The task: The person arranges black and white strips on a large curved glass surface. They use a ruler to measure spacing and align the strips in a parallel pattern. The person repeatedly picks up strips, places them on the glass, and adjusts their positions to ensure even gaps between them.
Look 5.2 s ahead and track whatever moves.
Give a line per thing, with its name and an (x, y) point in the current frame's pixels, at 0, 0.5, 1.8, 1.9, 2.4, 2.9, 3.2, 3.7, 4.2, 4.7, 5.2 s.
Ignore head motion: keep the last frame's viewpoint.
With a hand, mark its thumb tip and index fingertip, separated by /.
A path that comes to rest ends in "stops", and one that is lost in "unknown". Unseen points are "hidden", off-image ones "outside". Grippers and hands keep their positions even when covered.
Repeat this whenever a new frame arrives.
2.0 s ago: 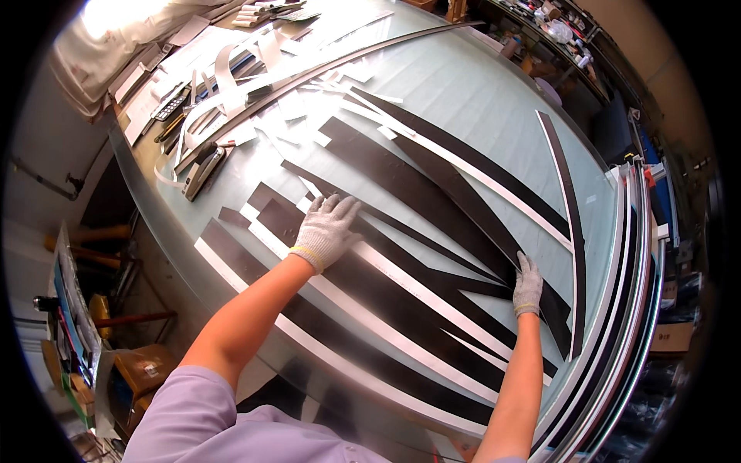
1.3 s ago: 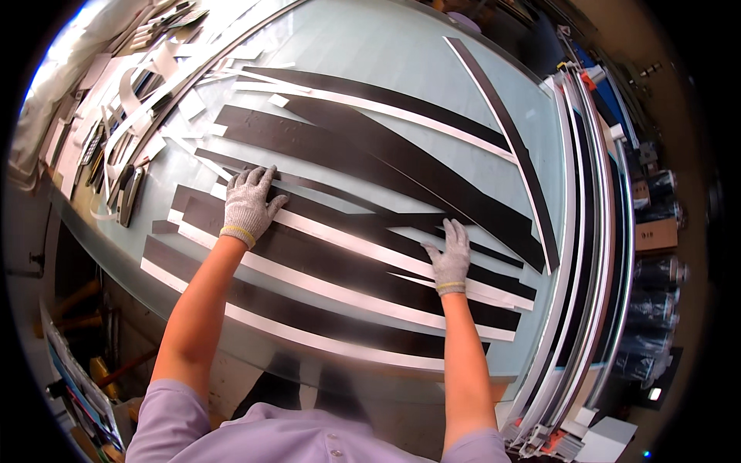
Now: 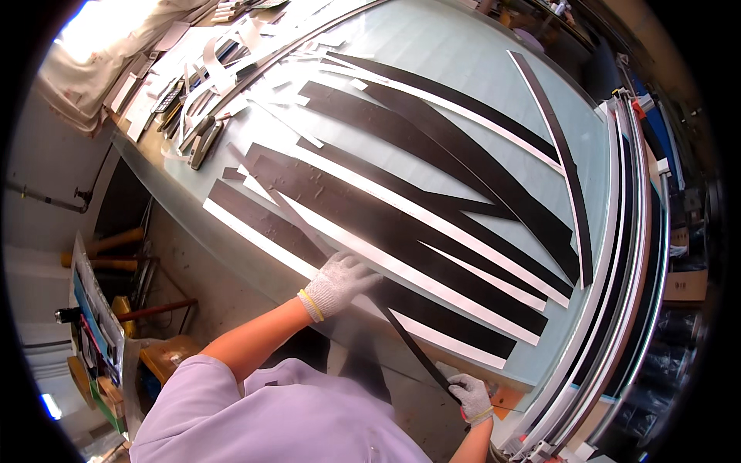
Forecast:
narrow black strip: (342, 264) (369, 274) (388, 260) (375, 246) (335, 260) (334, 268) (330, 266) (333, 266) (344, 267) (353, 272) (416, 229)
left hand: (359, 287)/(379, 275) (331, 244)/(349, 229) (384, 250)/(391, 219) (425, 297)/(443, 271) (460, 401)/(451, 396) (451, 410)/(439, 412) (444, 407)/(435, 407) (446, 401)/(432, 399) (453, 403)/(439, 402) (453, 392)/(438, 393) (450, 347)/(468, 312)
right hand: (451, 388)/(449, 383) (491, 378)/(492, 377) (477, 362)/(474, 360) (468, 358)/(465, 357) (478, 399)/(462, 381) (460, 406)/(452, 399) (466, 415)/(446, 396) (471, 414)/(447, 389) (477, 396)/(451, 392) (478, 405)/(453, 384) (543, 369)/(543, 363)

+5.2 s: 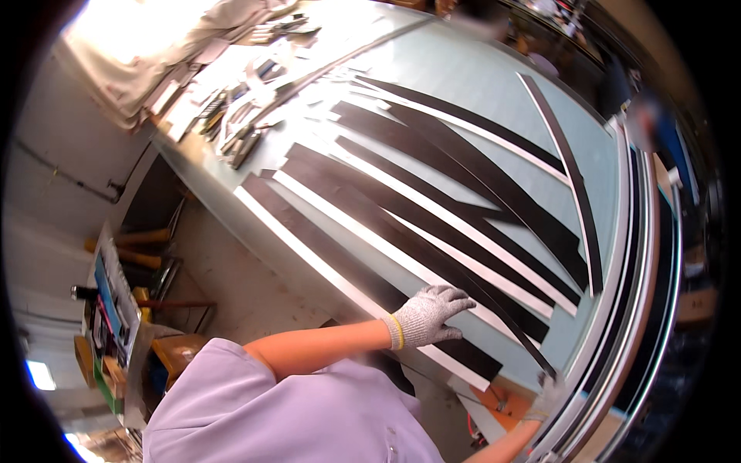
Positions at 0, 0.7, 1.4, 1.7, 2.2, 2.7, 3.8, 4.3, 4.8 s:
steel ruler: hidden (297, 119) (297, 119) (287, 144) (278, 182) (266, 183) (281, 237) stops
left hand: (454, 335)/(472, 301) (260, 205)/(250, 197) (234, 157)/(228, 143) (243, 180)/(247, 167) (230, 224)/(234, 210) (223, 248)/(221, 253) (240, 296)/(239, 271) stops
right hand: (551, 376)/(551, 370) (452, 293)/(455, 308) (275, 188)/(280, 179) (278, 191)/(283, 170) (238, 163)/(258, 137) (245, 156)/(261, 130) (306, 192)/(305, 178) stops

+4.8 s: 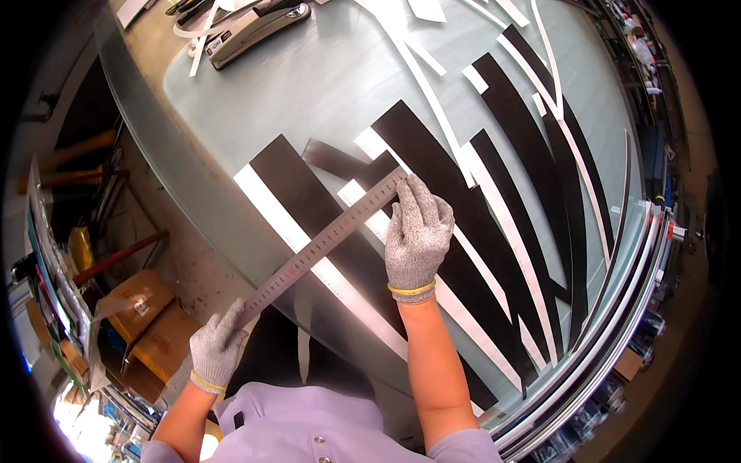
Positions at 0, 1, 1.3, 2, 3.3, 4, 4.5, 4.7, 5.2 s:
steel ruler: (310, 255) (244, 167) (256, 90) (254, 85) (254, 85) (254, 85) (278, 79) (241, 103) (226, 150)
wide black strip with white edge: (468, 229) (489, 245) (479, 283) (478, 281) (466, 273) (461, 264) (471, 267) (467, 263) (464, 261)
left hand: (238, 339)/(236, 303) (186, 277)/(178, 242) (197, 165)/(195, 130) (341, 228)/(367, 187) (313, 175)/(325, 139) (335, 118)/(345, 92) (212, 143)/(192, 107) (176, 194)/(166, 153) (195, 228)/(190, 211)
right hand: (399, 208)/(402, 182) (419, 211)/(442, 190) (424, 256)/(438, 239) (443, 229)/(459, 222) (452, 283)/(480, 268) (459, 283)/(487, 273) (468, 281)/(495, 270) (457, 276)/(482, 264) (403, 249)/(429, 236)

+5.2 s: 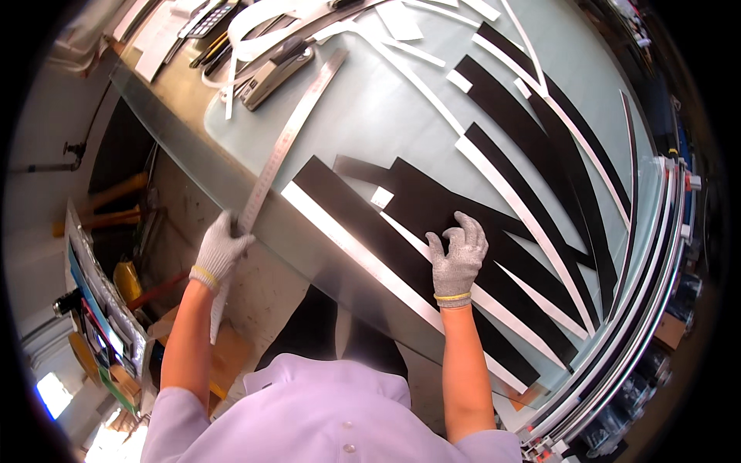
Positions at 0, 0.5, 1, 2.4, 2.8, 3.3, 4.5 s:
steel ruler: (269, 174) (300, 248) (339, 237) (267, 239) (266, 239) (249, 190) (351, 116)
wide black strip with white edge: (399, 272) (399, 272) (399, 272) (399, 272) (399, 272) (422, 291) (425, 291)
wide black strip with white edge: (486, 243) (497, 230) (498, 223) (505, 234) stops
left hand: (251, 239)/(243, 227) (255, 329)/(245, 302) (295, 330)/(281, 302) (228, 318)/(220, 292) (225, 316)/(217, 289) (213, 257)/(205, 229) (354, 277)/(377, 256)
right hand: (428, 235)/(447, 221) (423, 192)/(436, 176) (413, 179)/(412, 161) (338, 218)/(333, 186) (338, 215)/(333, 185) (327, 234)/(332, 207) (490, 363)/(505, 363)

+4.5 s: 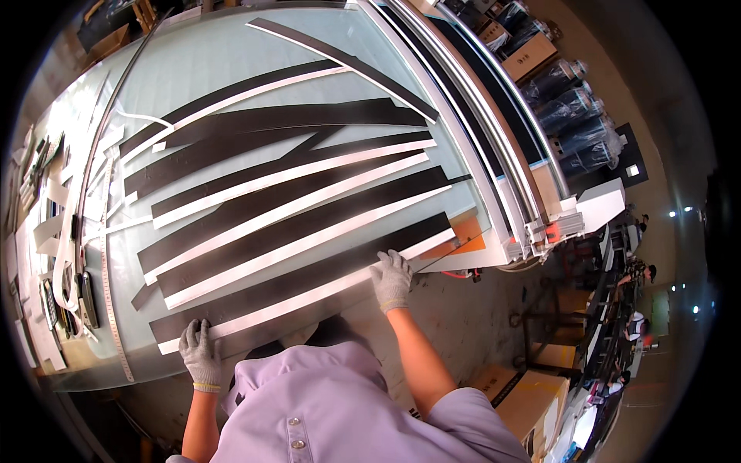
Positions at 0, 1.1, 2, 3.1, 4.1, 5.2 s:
wide black strip with white edge: (301, 289) (277, 258) stops
wide black strip with white edge: (295, 237) (274, 243) (253, 257) (272, 239) stops
black strip with white edge: (284, 170) (284, 170) (274, 169) (267, 215) (255, 211) (273, 182)
narrow black strip: hidden hidden hidden hidden (246, 174) (290, 204)
left hand: (214, 343)/(202, 320) (206, 295)/(186, 285) (205, 295)/(183, 290) (238, 210)/(254, 220) (213, 218)/(215, 222) (277, 240)/(260, 209)
right hand: (371, 268)/(382, 253) (363, 191)/(367, 167) (330, 159)/(318, 144) (346, 197)/(337, 186) (329, 154)/(331, 155) (352, 190)/(343, 180)

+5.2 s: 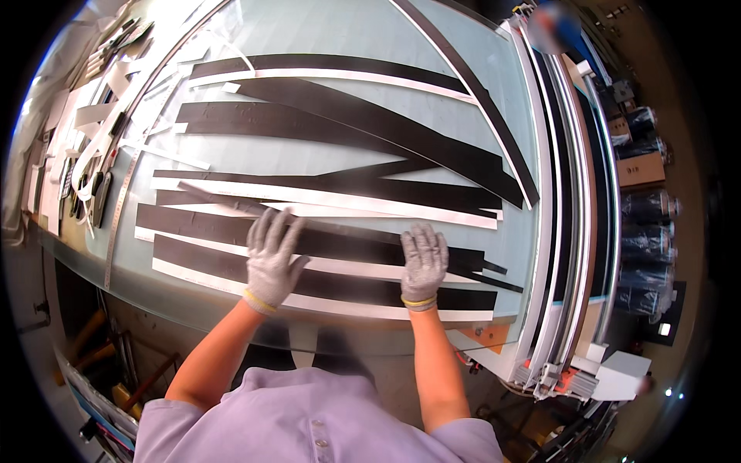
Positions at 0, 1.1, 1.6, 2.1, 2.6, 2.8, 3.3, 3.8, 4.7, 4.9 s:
narrow black strip: (336, 229) (357, 311) (356, 356) (350, 365) (326, 360) (454, 329) (524, 218) (435, 272) (377, 314) (395, 312)
left hand: (302, 257)/(300, 219) (421, 328)/(426, 312) (426, 365)/(418, 361) (422, 373)/(413, 372) (413, 367)/(414, 357) (466, 369)/(477, 346) (535, 321)/(532, 297) (138, 95)/(136, 99) (241, 289)/(239, 291) (253, 275)/(250, 266)
right hand: (409, 248)/(405, 233) (429, 335)/(426, 329) (469, 376)/(445, 364) (453, 380)/(441, 370) (490, 370)/(483, 366) (418, 299)/(414, 288) (427, 247)/(427, 228) (581, 364)/(574, 346) (467, 323)/(463, 319) (482, 324)/(480, 324)

